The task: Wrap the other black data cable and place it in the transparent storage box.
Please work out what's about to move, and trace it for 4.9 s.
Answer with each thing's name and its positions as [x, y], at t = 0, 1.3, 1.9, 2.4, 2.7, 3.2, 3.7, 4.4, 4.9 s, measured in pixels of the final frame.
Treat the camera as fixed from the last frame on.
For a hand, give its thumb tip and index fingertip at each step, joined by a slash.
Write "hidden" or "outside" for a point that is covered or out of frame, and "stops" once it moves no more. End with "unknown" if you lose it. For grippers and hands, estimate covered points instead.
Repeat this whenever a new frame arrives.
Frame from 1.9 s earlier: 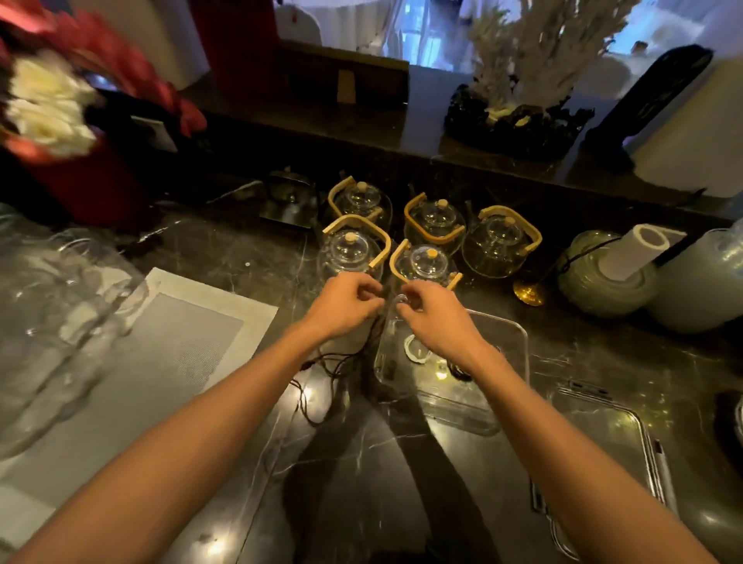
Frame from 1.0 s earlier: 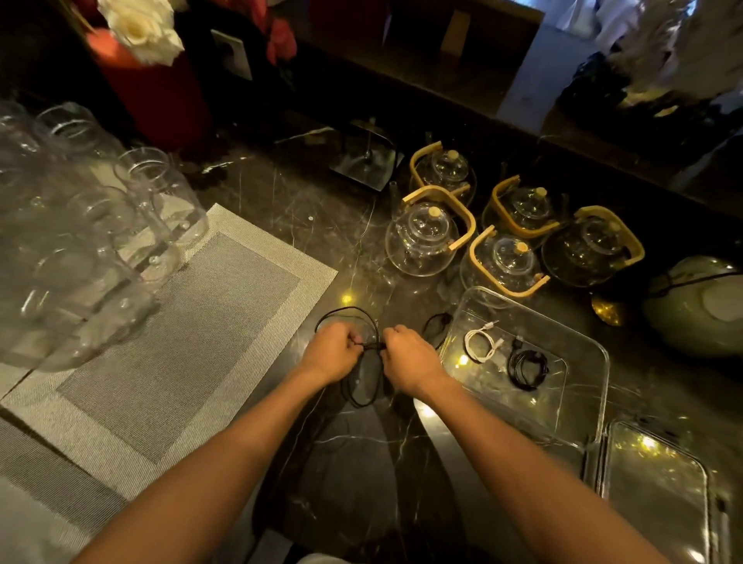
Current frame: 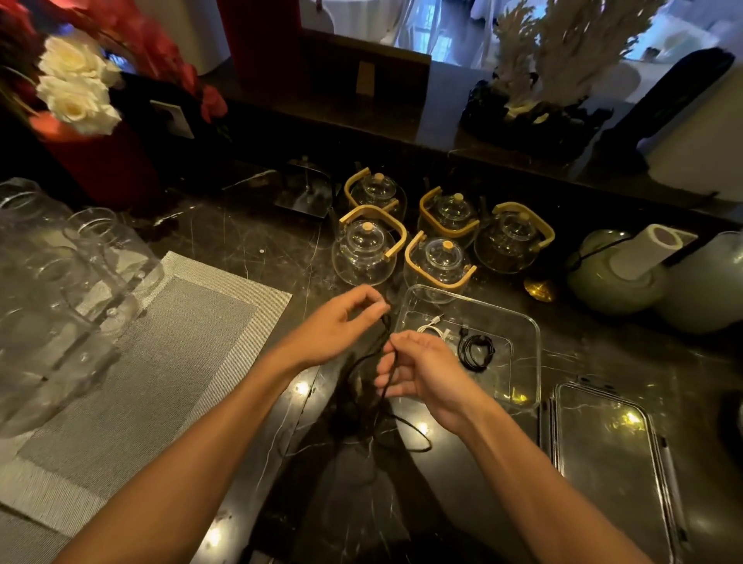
black USB data cable: [383, 390] [409, 422] [412, 416] [412, 414] [414, 405] [414, 403] [401, 420] [370, 401] [434, 420]
left hand: [386, 315]/[389, 311] [411, 308]/[415, 311] [475, 294]/[496, 308] [477, 296]/[501, 303] [467, 292]/[488, 291] [465, 290]/[483, 285] [385, 337]/[391, 337] [355, 382]/[355, 383] [431, 407]/[423, 419]
right hand: [391, 337]/[384, 350] [463, 308]/[452, 325] [463, 323]/[463, 343] [463, 326]/[466, 350] [447, 338]/[437, 357] [451, 345]/[452, 365] [431, 343]/[417, 359] [380, 410]/[381, 401] [437, 431]/[441, 437]

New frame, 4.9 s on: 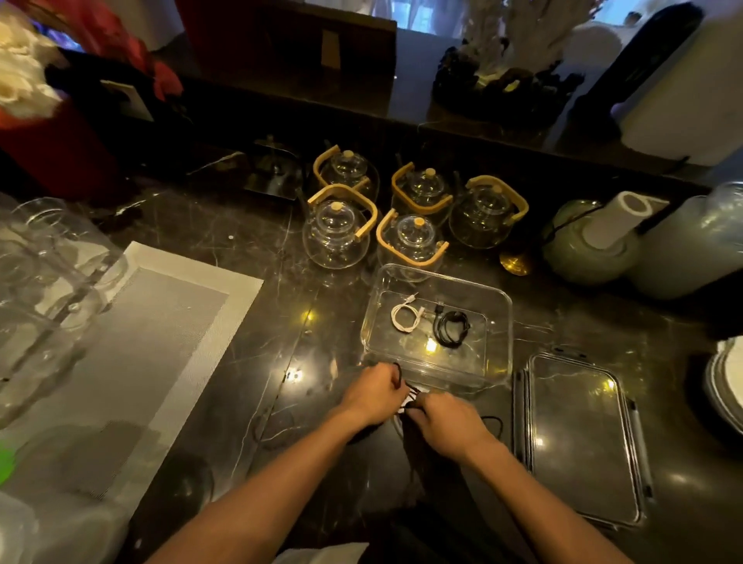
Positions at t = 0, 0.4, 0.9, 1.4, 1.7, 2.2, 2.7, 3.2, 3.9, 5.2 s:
black USB data cable: [409, 398] [479, 365] [503, 377] [510, 375] [512, 382] [516, 377] [500, 341] [518, 365] [555, 346] [559, 357]
left hand: [406, 385]/[398, 397] [472, 356]/[458, 378] [523, 304]/[535, 312] [544, 308]/[555, 313] [547, 309]/[558, 317] [532, 298]/[542, 300] [522, 262]/[556, 285] [573, 300]/[605, 353] [560, 314]/[551, 353] [591, 342]/[590, 387]
right hand: [412, 408]/[416, 414] [496, 350]/[498, 367] [488, 373]/[493, 395] [491, 402]/[482, 415] [545, 359]/[527, 350] [523, 323]/[503, 338] [502, 343]/[496, 372] [525, 349]/[518, 364] [565, 339]/[570, 355] [560, 336]/[584, 366]

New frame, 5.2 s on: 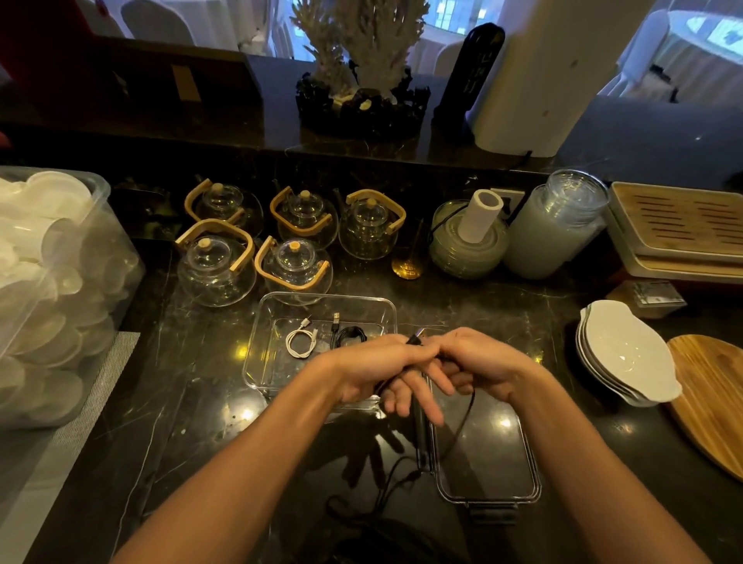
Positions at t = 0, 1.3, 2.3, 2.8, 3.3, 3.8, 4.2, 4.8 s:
black USB data cable: [416, 361] [409, 359] [411, 349] [391, 337] [394, 354] [397, 347] [386, 352] [398, 350]
left hand: [436, 341]/[447, 383] [436, 313]/[463, 340] [415, 297]/[444, 314] [394, 284]/[425, 286] [405, 293]/[399, 321] [406, 299]/[399, 330] [386, 298]/[410, 309] [404, 313]/[397, 350]
right hand: [419, 338]/[437, 364] [431, 366]/[447, 390] [411, 341]/[399, 369] [394, 383]/[402, 410] [405, 343]/[392, 349] [402, 350]/[400, 361] [392, 354]/[384, 392] [401, 318]/[424, 337]

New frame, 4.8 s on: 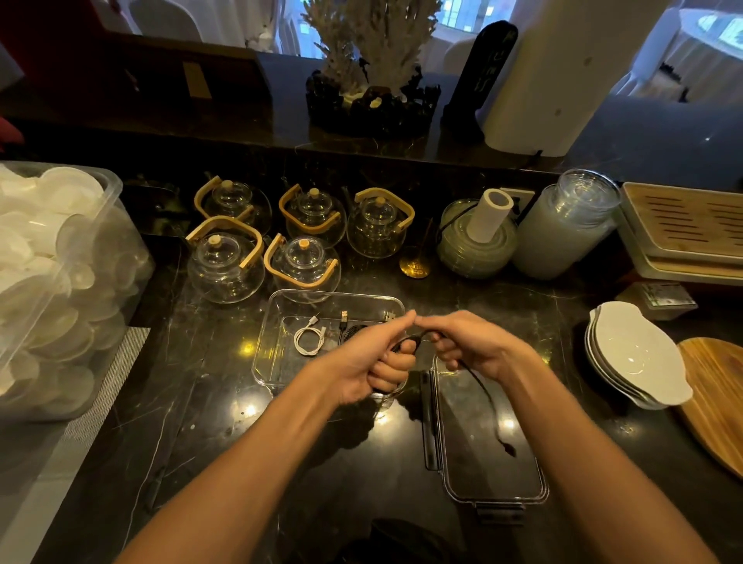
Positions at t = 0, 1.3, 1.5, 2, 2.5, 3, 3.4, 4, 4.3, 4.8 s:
black USB data cable: [409, 349] [403, 342] [407, 343] [405, 351] [397, 355] [395, 358] [409, 347] [407, 350] [407, 343] [395, 354]
left hand: [415, 313]/[408, 349] [391, 296]/[394, 310] [398, 302]/[395, 318] [400, 309]/[393, 328] [395, 314]/[395, 336] [394, 322]/[397, 342] [409, 310]/[412, 331] [407, 308]/[410, 335] [399, 307]/[407, 331] [396, 319]/[397, 343]
right hand: [411, 317]/[434, 336] [458, 352]/[446, 342] [452, 337]/[443, 330] [412, 357]/[402, 356] [395, 344]/[405, 330] [415, 328]/[416, 313] [463, 317]/[456, 313] [410, 354]/[402, 353] [401, 346]/[409, 329] [400, 341]/[404, 335]

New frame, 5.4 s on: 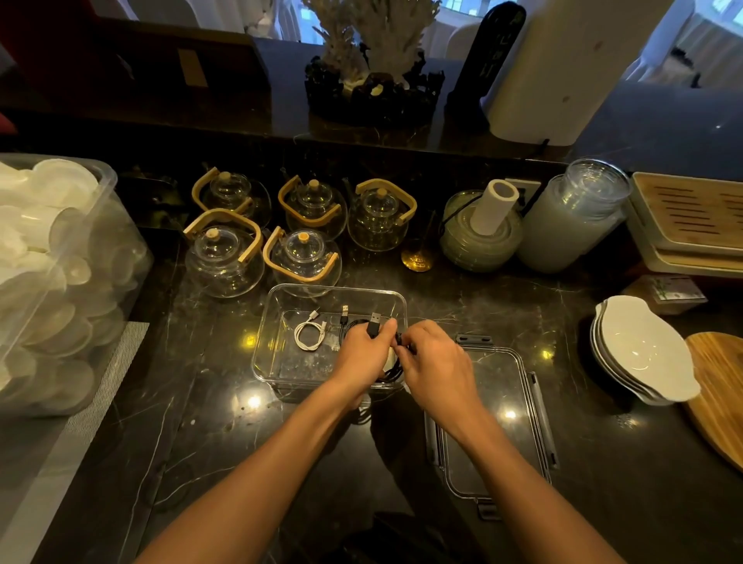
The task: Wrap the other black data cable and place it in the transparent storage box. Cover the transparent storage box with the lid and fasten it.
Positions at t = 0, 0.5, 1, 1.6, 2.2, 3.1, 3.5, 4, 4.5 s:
black USB data cable: [392, 355] [392, 356] [385, 350] [360, 340] [340, 340] [334, 359] [330, 362] stops
left hand: [392, 317]/[396, 344] [398, 321]/[396, 345] [393, 320]/[389, 342] [370, 314]/[370, 330] [361, 315]/[356, 333] [332, 364]/[328, 352] [326, 362]/[327, 346] [332, 356]/[328, 340] [463, 382]/[461, 371]
right hand: [397, 341]/[404, 342] [398, 346]/[402, 347] [402, 325]/[397, 333] [373, 314]/[377, 319] [375, 315]/[365, 320] [359, 345]/[359, 344] [348, 365]/[353, 359] [368, 329]/[362, 326] [480, 380]/[485, 371]

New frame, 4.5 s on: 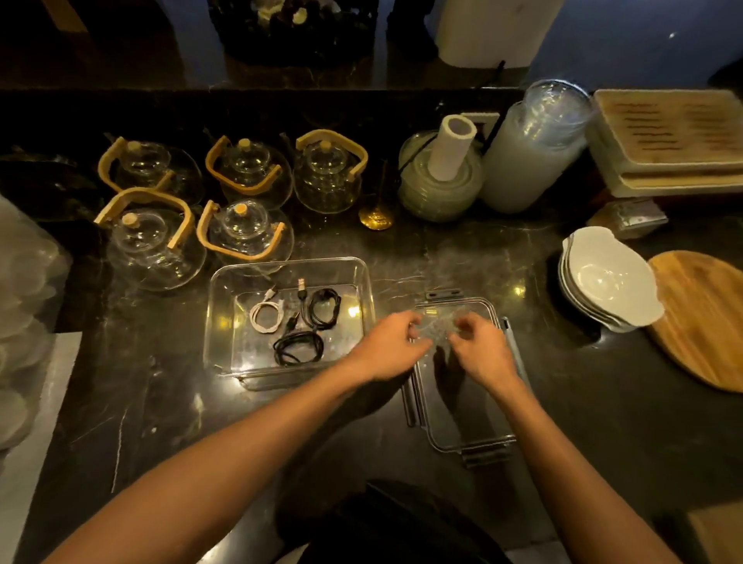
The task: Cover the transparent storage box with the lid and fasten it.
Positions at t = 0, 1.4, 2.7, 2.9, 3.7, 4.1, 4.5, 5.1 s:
transparent lid with dark clips: [462, 374] [467, 231] [292, 315] [294, 321] [313, 339] [308, 336] [314, 339] [315, 342]
transparent storage box: [290, 319] [290, 319] [290, 319] [290, 319] [308, 347] [305, 343] [310, 346] [313, 349]
left hand: [434, 343]/[432, 331] [367, 210]/[397, 244] [212, 299]/[211, 328] [216, 306]/[212, 308] [231, 335]/[221, 346] [224, 330]/[218, 338] [227, 340]/[223, 340] [224, 347]/[213, 348]
right hand: [452, 335]/[457, 324] [486, 186]/[482, 193] [356, 282]/[368, 284] [360, 291]/[373, 294] [375, 297]/[390, 308] [370, 292]/[386, 304] [386, 292]/[396, 311] [393, 298]/[396, 305]

